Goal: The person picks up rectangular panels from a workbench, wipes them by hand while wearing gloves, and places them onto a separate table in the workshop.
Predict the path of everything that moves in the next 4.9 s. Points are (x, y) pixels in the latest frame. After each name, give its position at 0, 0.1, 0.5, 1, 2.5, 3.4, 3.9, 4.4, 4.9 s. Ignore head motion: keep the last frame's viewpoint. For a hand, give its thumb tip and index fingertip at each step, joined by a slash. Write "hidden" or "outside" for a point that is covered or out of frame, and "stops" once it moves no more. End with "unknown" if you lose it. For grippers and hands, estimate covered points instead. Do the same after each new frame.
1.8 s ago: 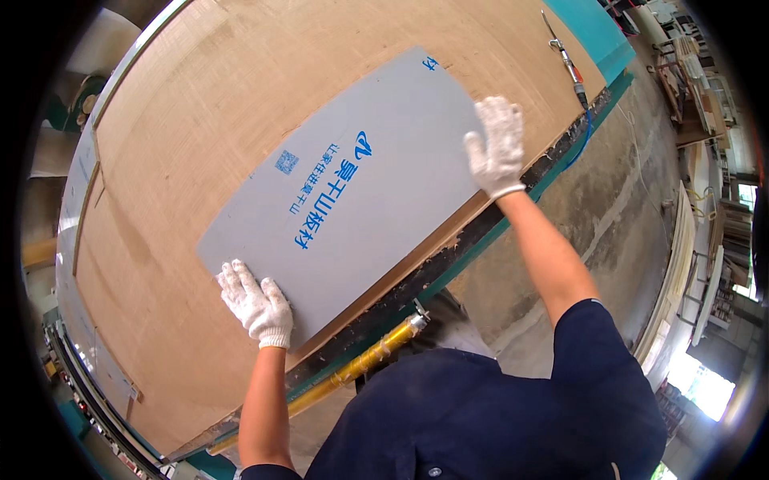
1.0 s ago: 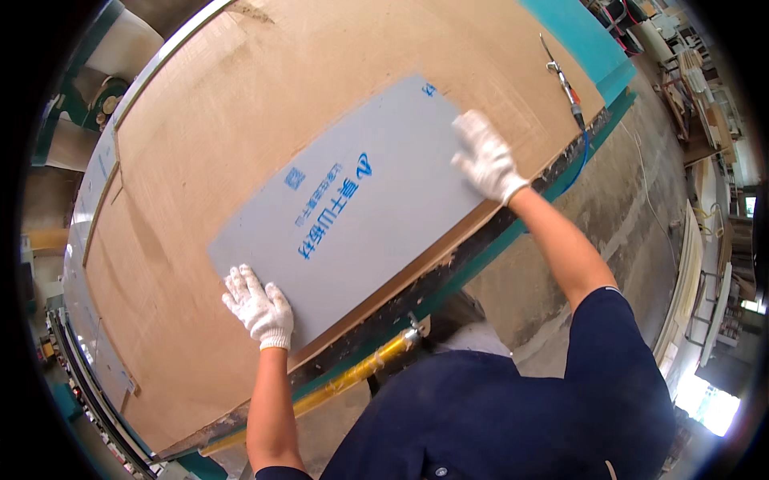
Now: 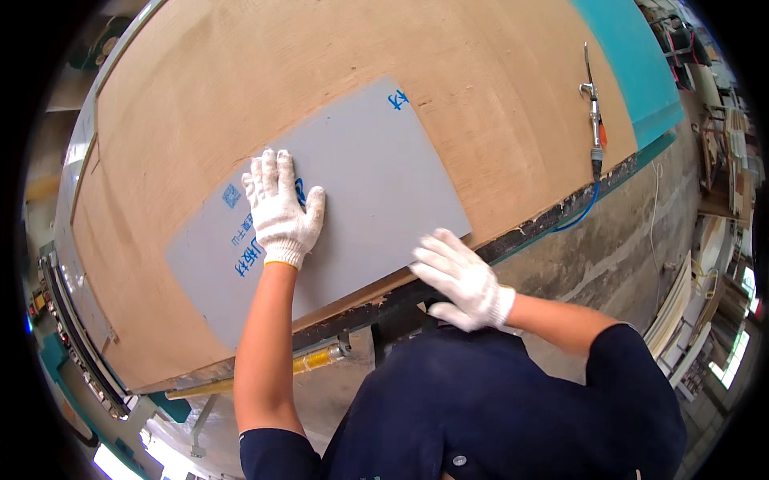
shorter gray panel with blue print: (315, 216) (312, 214) (292, 221) (300, 228) (348, 457) outside outside outside outside
left hand: (313, 188)/(282, 151) (315, 186)/(285, 150) (208, 218)/(178, 213) (437, 102)/(407, 60) (353, 463)/(366, 449) outside outside outside outside/(436, 473)
right hand: (432, 312)/(412, 272) (395, 289)/(368, 248) (396, 154)/(411, 96) (411, 132)/(420, 90) (303, 258)/(291, 264) outside outside outside outside

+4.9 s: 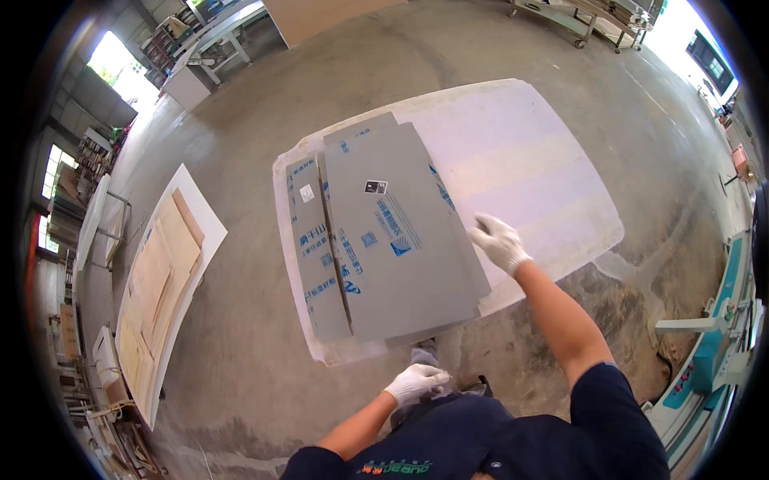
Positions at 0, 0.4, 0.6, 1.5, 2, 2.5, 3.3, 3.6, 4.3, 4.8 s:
left hand: (444, 373)/(443, 376) (489, 336)/(485, 335) (475, 348)/(472, 345) (646, 445)/(644, 441) (678, 432)/(678, 430) (702, 425)/(708, 420) (707, 421)/(702, 420) (690, 445)/(685, 441) outside outside
right hand: (473, 232)/(479, 222) (571, 402)/(572, 400) (551, 460)/(545, 460) outside outside outside unknown

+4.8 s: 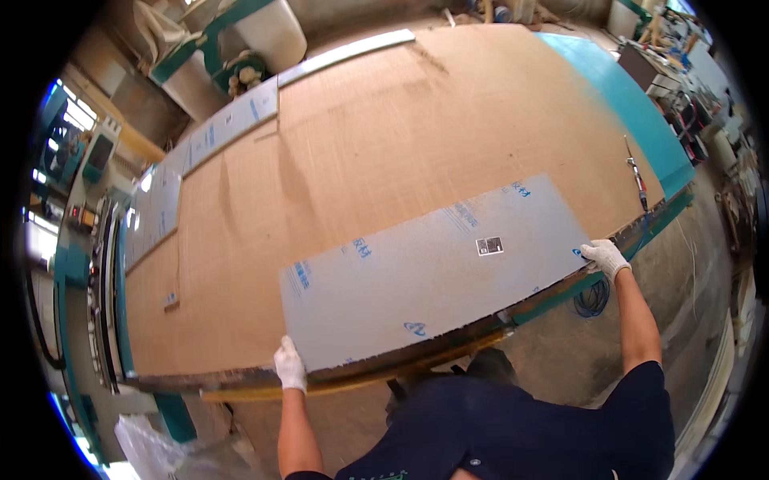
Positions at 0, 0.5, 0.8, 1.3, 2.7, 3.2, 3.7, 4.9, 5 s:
longer gray panel with blue print: (445, 274) (449, 279) (452, 272) (440, 274) (406, 291) (423, 286) (431, 280) (453, 277) (438, 280)
left hand: (285, 338)/(295, 347) (314, 321)/(286, 325) (317, 320)/(289, 325) (334, 313)/(303, 316) (332, 291)/(295, 259) (424, 336)/(390, 310) (300, 330)/(280, 311) (314, 309)/(306, 287) (309, 310)/(300, 288)
right hand: (578, 251)/(580, 257) (511, 213)/(515, 188) (369, 274)/(370, 245) (298, 300)/(300, 269) (362, 271)/(356, 243) (366, 267)/(358, 239) (453, 278)/(453, 252) (578, 244)/(595, 228) (594, 238)/(610, 227)

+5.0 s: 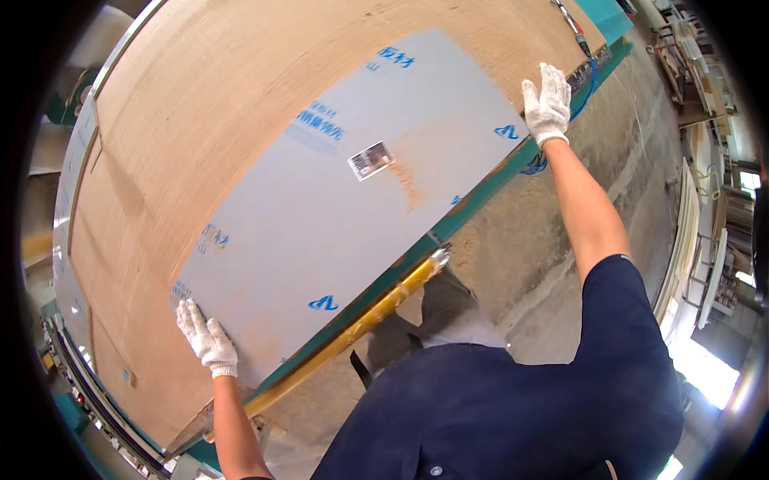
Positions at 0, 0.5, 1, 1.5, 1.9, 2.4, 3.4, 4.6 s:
longer gray panel with blue print: (330, 198) (332, 196) (333, 193) (354, 173) (350, 173) (349, 172) (320, 220) (221, 132)
left hand: (210, 318)/(189, 300) (254, 197)/(223, 184) (424, 63)/(403, 37) (369, 118)/(348, 81) (372, 117)/(352, 79) (365, 113)/(349, 77) (192, 305)/(164, 304) (118, 311)/(121, 293)
right hand: (526, 86)/(546, 69) (462, 130)/(465, 87) (469, 132)/(465, 87) (389, 54)/(374, 10) (380, 48)/(360, 6) (513, 187)/(490, 129) (456, 128)/(445, 93) outside

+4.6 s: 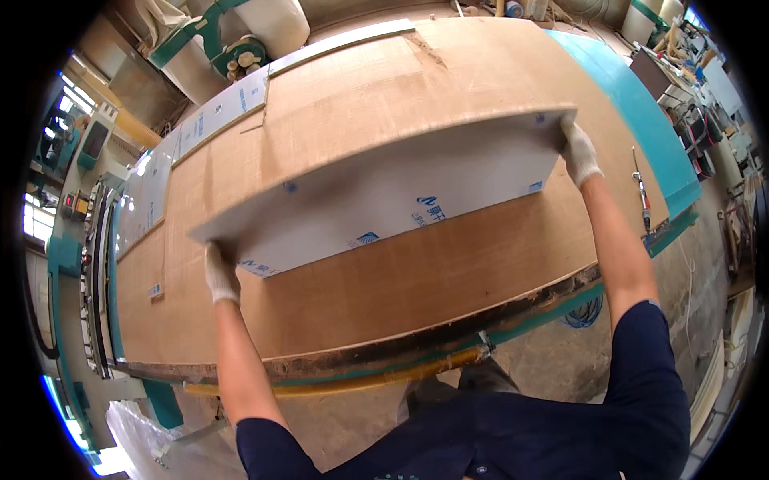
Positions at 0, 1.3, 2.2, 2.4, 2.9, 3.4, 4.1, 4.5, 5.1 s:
longer gray panel with blue print: (390, 192) (419, 277) (397, 271) (395, 269) (393, 272) (395, 274) (397, 278) (422, 287) (421, 277)
left hand: (213, 243)/(221, 234) (302, 300)/(275, 284) (318, 302)/(292, 280) (335, 334)/(313, 299) (334, 351)/(314, 305) (342, 356)/(319, 310) (260, 335)/(227, 326) (312, 318)/(295, 293) (304, 316)/(289, 291)
right hand: (571, 119)/(562, 122) (418, 235)/(418, 202) (277, 279)/(273, 251) (348, 255)/(342, 226) (350, 257)/(344, 226) (347, 256)/(342, 225) (342, 251)/(338, 222) (399, 330)/(401, 291) (402, 320)/(419, 277)

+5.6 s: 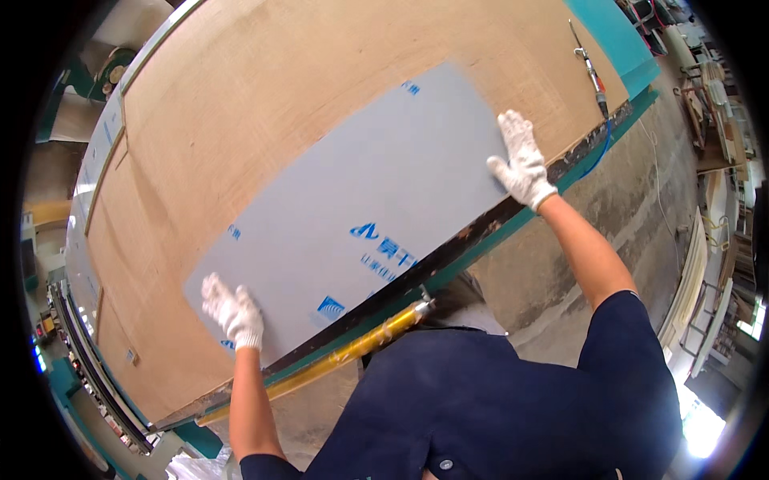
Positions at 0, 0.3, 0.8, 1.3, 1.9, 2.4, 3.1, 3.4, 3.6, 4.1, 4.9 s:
longer gray panel with blue print: (348, 210) (356, 201) (360, 198) (382, 183) (375, 186) (375, 195) (364, 206) (348, 216) (330, 226) (340, 209) (325, 245)
left hand: (242, 287)/(214, 272) (393, 140)/(359, 108) (402, 134)/(369, 100) (466, 79)/(436, 40) (468, 74)/(435, 40) (387, 165)/(353, 129) (378, 176)/(350, 144) (373, 224)/(342, 195) (428, 221)/(390, 191) (228, 363)/(208, 372) (265, 392)/(280, 384)
right hand: (488, 159)/(504, 114) (478, 176)/(476, 116) (494, 197)/(483, 141) (460, 152)/(456, 99) (462, 150)/(455, 99) (409, 72)/(405, 35) (422, 237)/(412, 182) (521, 121)/(535, 91) (445, 172)/(437, 134) (459, 152)/(448, 118) (470, 70)/(464, 82)

